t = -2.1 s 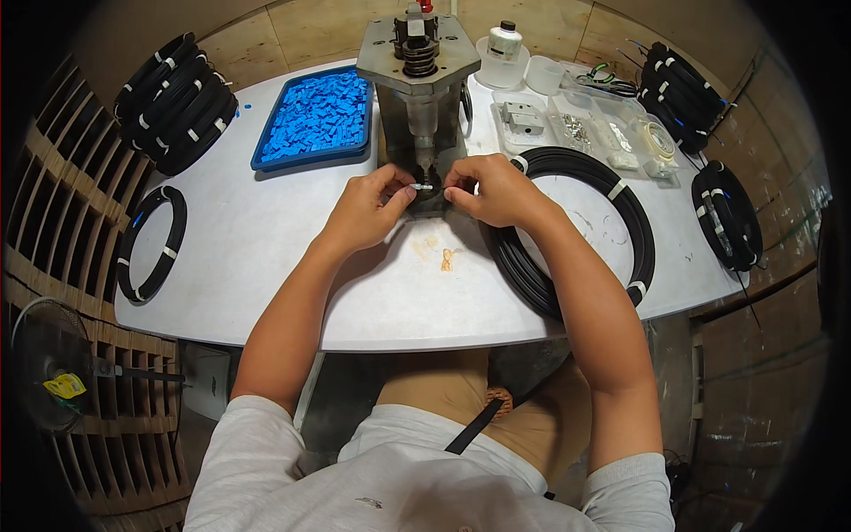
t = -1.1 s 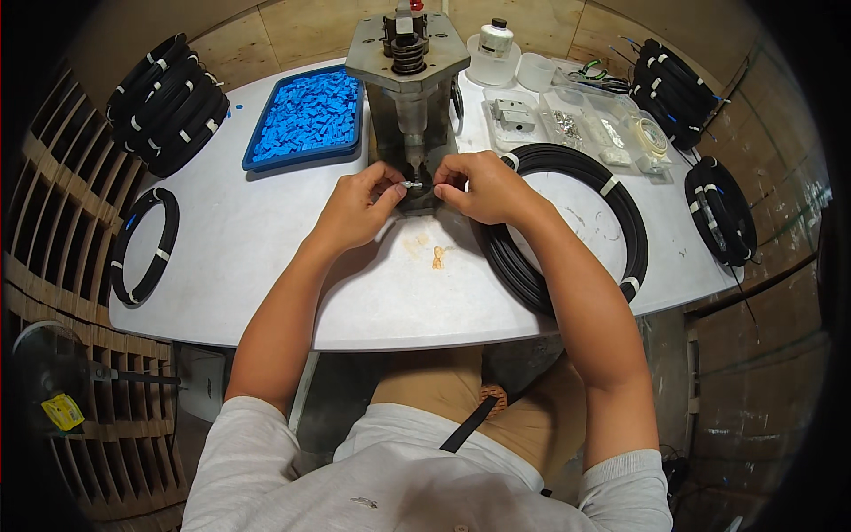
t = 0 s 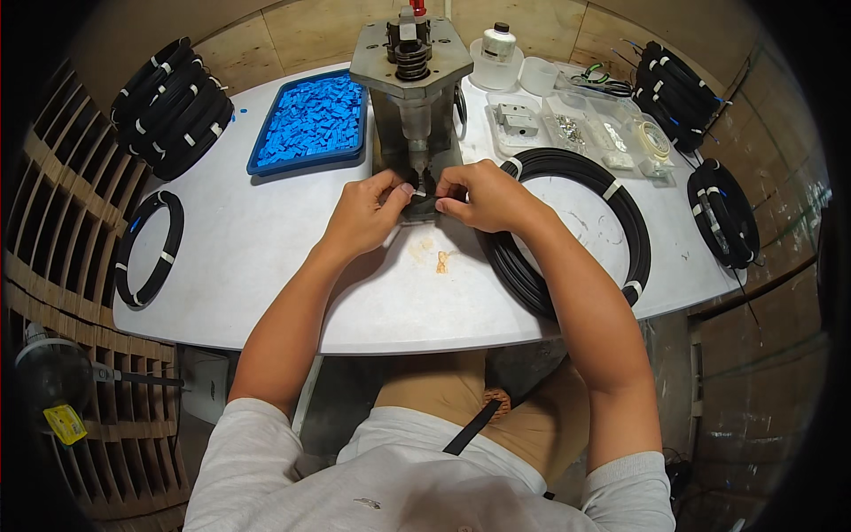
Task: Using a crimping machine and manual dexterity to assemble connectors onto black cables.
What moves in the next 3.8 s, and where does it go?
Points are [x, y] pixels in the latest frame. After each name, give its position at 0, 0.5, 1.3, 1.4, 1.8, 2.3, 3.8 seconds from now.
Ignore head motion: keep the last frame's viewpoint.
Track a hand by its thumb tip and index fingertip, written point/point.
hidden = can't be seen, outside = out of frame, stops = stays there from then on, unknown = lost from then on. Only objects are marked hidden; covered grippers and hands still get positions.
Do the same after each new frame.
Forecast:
coiled black cable with white tape: [565, 233] [564, 233] [570, 235] [568, 234] [571, 235] [654, 208] [580, 243]
left hand: [407, 189]/[401, 197] [411, 194]/[403, 197] [491, 190]/[486, 187] [488, 183]/[484, 186] [487, 178]/[482, 190] [580, 84]/[568, 92] [538, 163]/[538, 158]
right hand: [441, 207]/[446, 200] [444, 206]/[444, 199] [486, 157]/[489, 161] [493, 159]/[495, 162] [518, 302]/[546, 279] [685, 220]/[682, 217] [637, 242]/[639, 232]

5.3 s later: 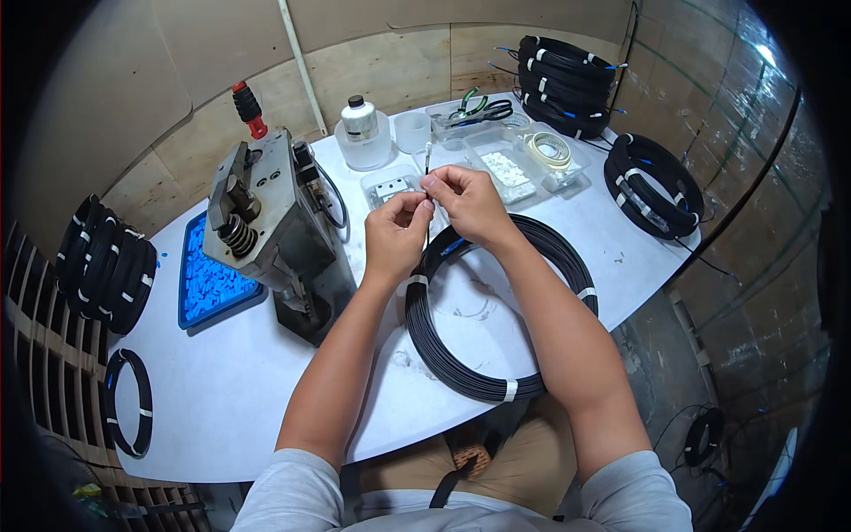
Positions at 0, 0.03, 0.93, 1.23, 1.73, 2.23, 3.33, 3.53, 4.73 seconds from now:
right hand: [424, 181]/[422, 188] [424, 181]/[421, 189] [421, 181]/[426, 192] [419, 183]/[420, 189] [426, 186]/[431, 191] [428, 187]/[440, 195] [429, 188]/[441, 193] [429, 185]/[436, 190] [423, 185]/[424, 189]

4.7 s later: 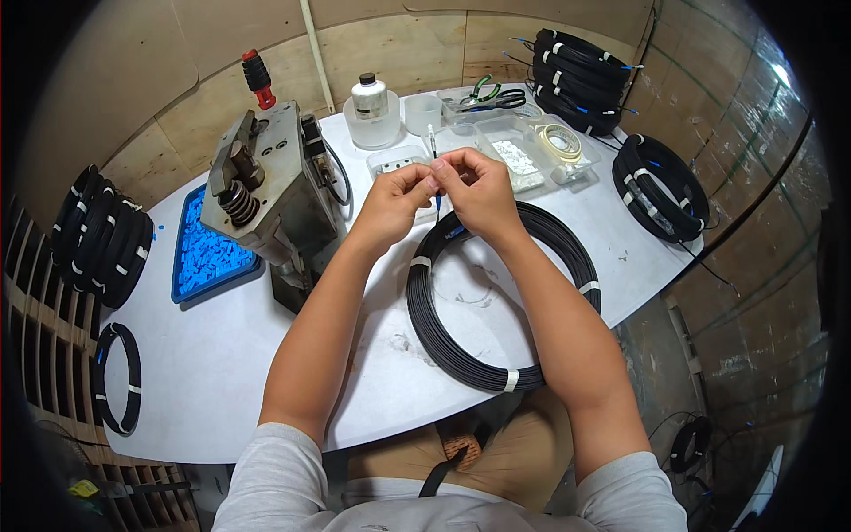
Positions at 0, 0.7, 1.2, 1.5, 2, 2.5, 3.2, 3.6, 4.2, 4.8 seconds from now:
small blue connector housing: hidden hidden hidden hidden hidden hidden hidden [188, 180] [325, 30] [419, 143]
left hand: [439, 177]/[445, 184] [437, 185]/[447, 187] [454, 139]/[442, 135] [174, 38]/[187, 7] [180, 197]/[179, 194] [209, 234]/[211, 229] [216, 227]/[212, 219] [181, 185]/[183, 169] [311, 39]/[330, 8] [418, 147]/[414, 130]
right hand: [433, 165]/[434, 170] [432, 171]/[437, 181] [441, 165]/[449, 178] [455, 164]/[460, 179] [472, 158]/[477, 172] [477, 160]/[483, 174] [481, 162]/[486, 175] [467, 165]/[469, 172] [439, 171]/[440, 173] [428, 169]/[432, 174]

